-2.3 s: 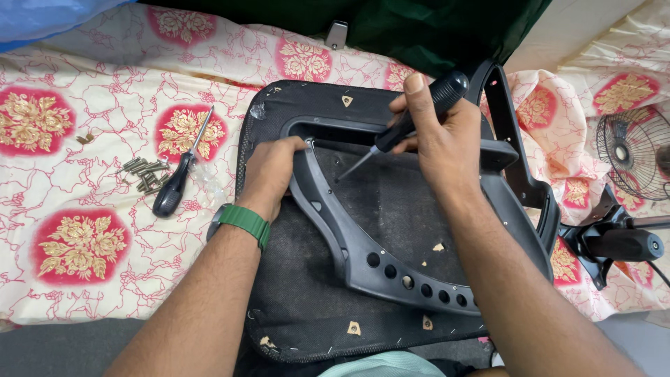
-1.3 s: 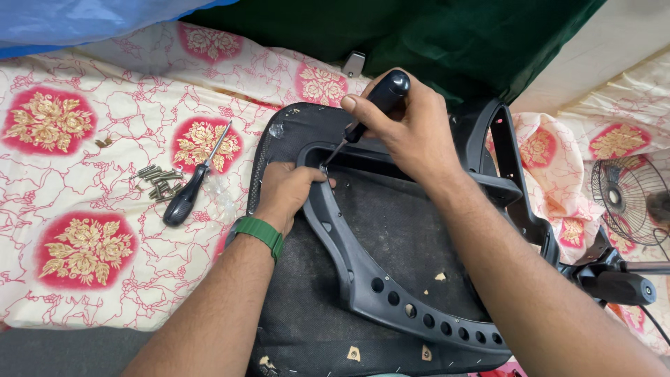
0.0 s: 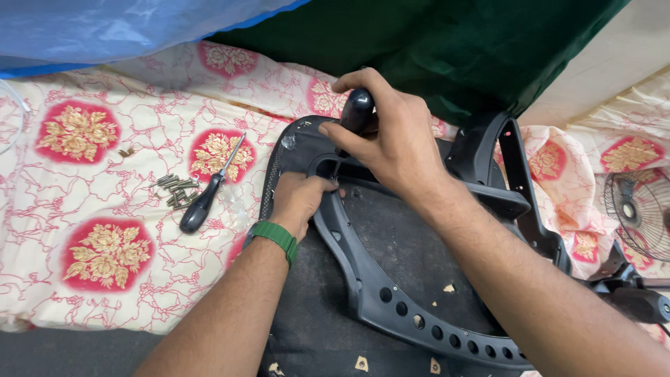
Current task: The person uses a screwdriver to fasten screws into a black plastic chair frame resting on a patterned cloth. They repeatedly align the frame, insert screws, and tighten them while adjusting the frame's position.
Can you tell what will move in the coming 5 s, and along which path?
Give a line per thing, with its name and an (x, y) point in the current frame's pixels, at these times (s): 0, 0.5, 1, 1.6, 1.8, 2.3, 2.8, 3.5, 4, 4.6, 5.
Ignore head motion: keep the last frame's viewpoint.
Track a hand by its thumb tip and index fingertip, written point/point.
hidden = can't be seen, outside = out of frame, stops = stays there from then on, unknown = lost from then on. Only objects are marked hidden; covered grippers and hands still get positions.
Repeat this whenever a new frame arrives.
black-handled screwdriver: (349, 128) (352, 122) (352, 124) (357, 123) (357, 122) (362, 125) (350, 118) (351, 118) (338, 126) (341, 135) (351, 125)
left hand: (335, 183)/(337, 186) (332, 182)/(333, 186) (332, 181)/(334, 186) (330, 182)/(332, 187) (331, 182)/(332, 186) (332, 183)/(333, 189) (330, 184)/(330, 187) (332, 181)/(335, 186) (331, 182)/(328, 185) (334, 179)/(320, 181) (332, 180)/(334, 183)
right hand: (324, 129)/(342, 86) (326, 128)/(341, 82) (326, 120)/(341, 80) (340, 118)/(341, 66) (339, 120)/(335, 74) (340, 121)/(343, 77) (345, 119)/(342, 66) (339, 121)/(334, 81) (326, 124)/(323, 87) (315, 125)/(322, 96) (328, 111)/(336, 71)

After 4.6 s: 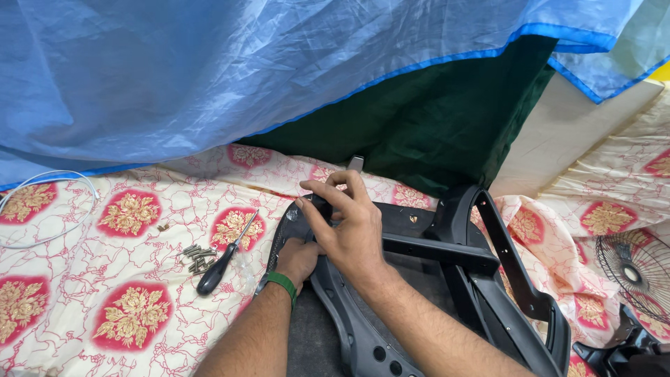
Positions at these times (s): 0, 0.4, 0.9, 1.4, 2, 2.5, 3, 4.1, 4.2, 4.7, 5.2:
black-handled screwdriver: (319, 210) (327, 203) (320, 206) (312, 215) (331, 201) (338, 208) (328, 211) (323, 208) (323, 209) (318, 203) (332, 203)
right hand: (298, 204)/(304, 183) (310, 193)/(314, 165) (302, 202)/(307, 177) (294, 204)/(297, 180) (316, 189)/(318, 157) (319, 196)/(329, 180) (315, 199)/(320, 165) (314, 204)/(313, 176) (304, 208)/(310, 183) (315, 200)/(306, 170) (316, 195)/(323, 169)

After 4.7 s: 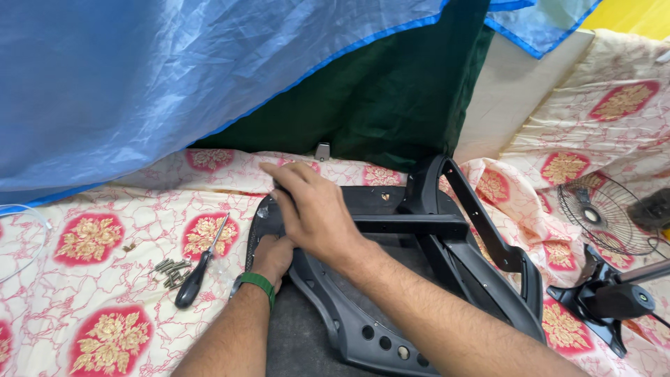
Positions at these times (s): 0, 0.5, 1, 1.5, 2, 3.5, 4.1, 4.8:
black-handled screwdriver: (282, 195) (297, 193) (288, 199) (282, 202) (288, 201) (306, 193) (315, 191) (313, 194)
left hand: (300, 237)/(285, 239) (303, 238)/(303, 242) (302, 237)/(298, 242) (300, 238)/(295, 242) (301, 238)/(305, 244) stops
right hand: (278, 192)/(264, 163) (279, 187)/(283, 160) (277, 198)/(269, 162) (267, 201)/(257, 170) (270, 195)/(265, 175) (305, 184)/(298, 160) (311, 178)/(302, 150) (301, 180)/(303, 155)

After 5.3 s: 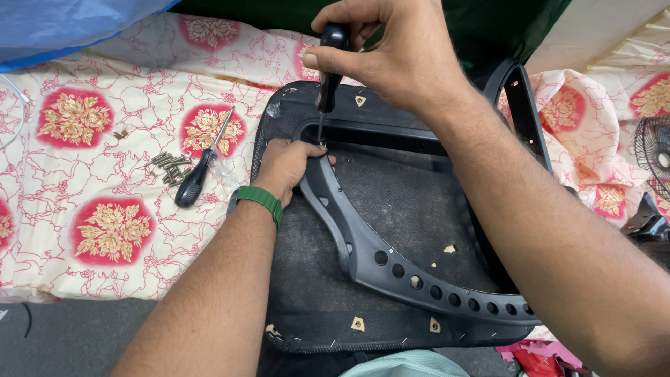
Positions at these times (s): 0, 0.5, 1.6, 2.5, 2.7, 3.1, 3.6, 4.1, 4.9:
black-handled screwdriver: (329, 83) (332, 83) (322, 89) (318, 85) (321, 82) (323, 96) (318, 92) stops
right hand: (308, 62)/(322, 32) (314, 58)/(327, 25) (324, 73)/(297, 5) (327, 72)/(300, 2) (310, 72)/(298, 19) (311, 82)/(298, 45) (292, 87)/(295, 43) (317, 79)/(302, 11) (308, 80)/(291, 32)

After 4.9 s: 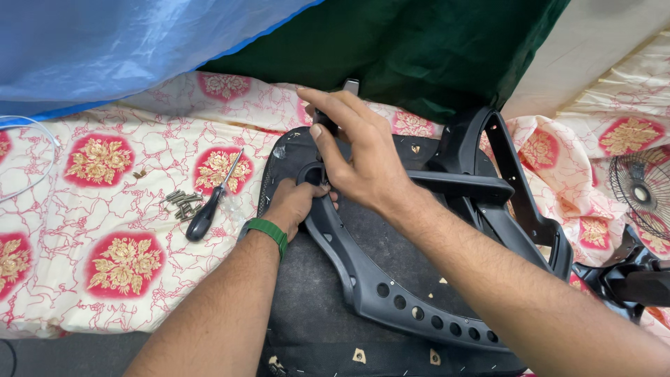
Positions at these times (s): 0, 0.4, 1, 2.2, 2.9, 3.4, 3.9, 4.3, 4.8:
black-handled screwdriver: (325, 136) (339, 139) (341, 142) (324, 146) (328, 137) (325, 145) (317, 144) (325, 139) (318, 131)
right hand: (314, 129)/(300, 92) (331, 120)/(330, 84) (327, 128)/(328, 97) (307, 136)/(299, 101) (327, 125)/(313, 75) (321, 135)/(303, 100) (309, 140)/(290, 104) (319, 132)/(303, 93) (306, 131)/(298, 90)

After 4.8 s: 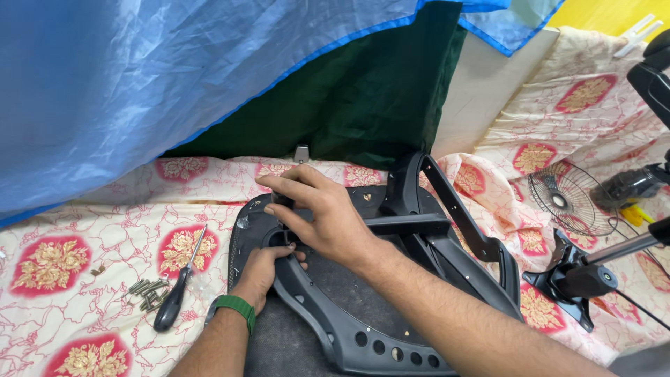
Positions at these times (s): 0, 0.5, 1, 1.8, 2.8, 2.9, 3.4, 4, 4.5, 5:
black-handled screwdriver: (283, 209) (286, 212) (267, 219) (274, 237) (291, 250) (291, 246) (293, 241) (290, 239) (275, 235) (279, 233)
black plastic armrest frame with round holes: (349, 335) (344, 337) (338, 339) (335, 333) stops
left hand: (290, 246)/(299, 253) (253, 217)/(295, 248) (270, 227)/(284, 255) (275, 222)/(286, 250) (270, 218)/(287, 246) (260, 217)/(288, 248) (259, 217)/(286, 249) (263, 216)/(286, 247) stops
right hand: (272, 211)/(260, 178) (283, 201)/(276, 170) (271, 208)/(267, 177) (272, 220)/(299, 224) (293, 249)/(306, 253) (294, 247)/(306, 251) (293, 239)/(307, 241) (294, 240)/(307, 239) (278, 234)/(295, 225) (283, 223)/(304, 228)

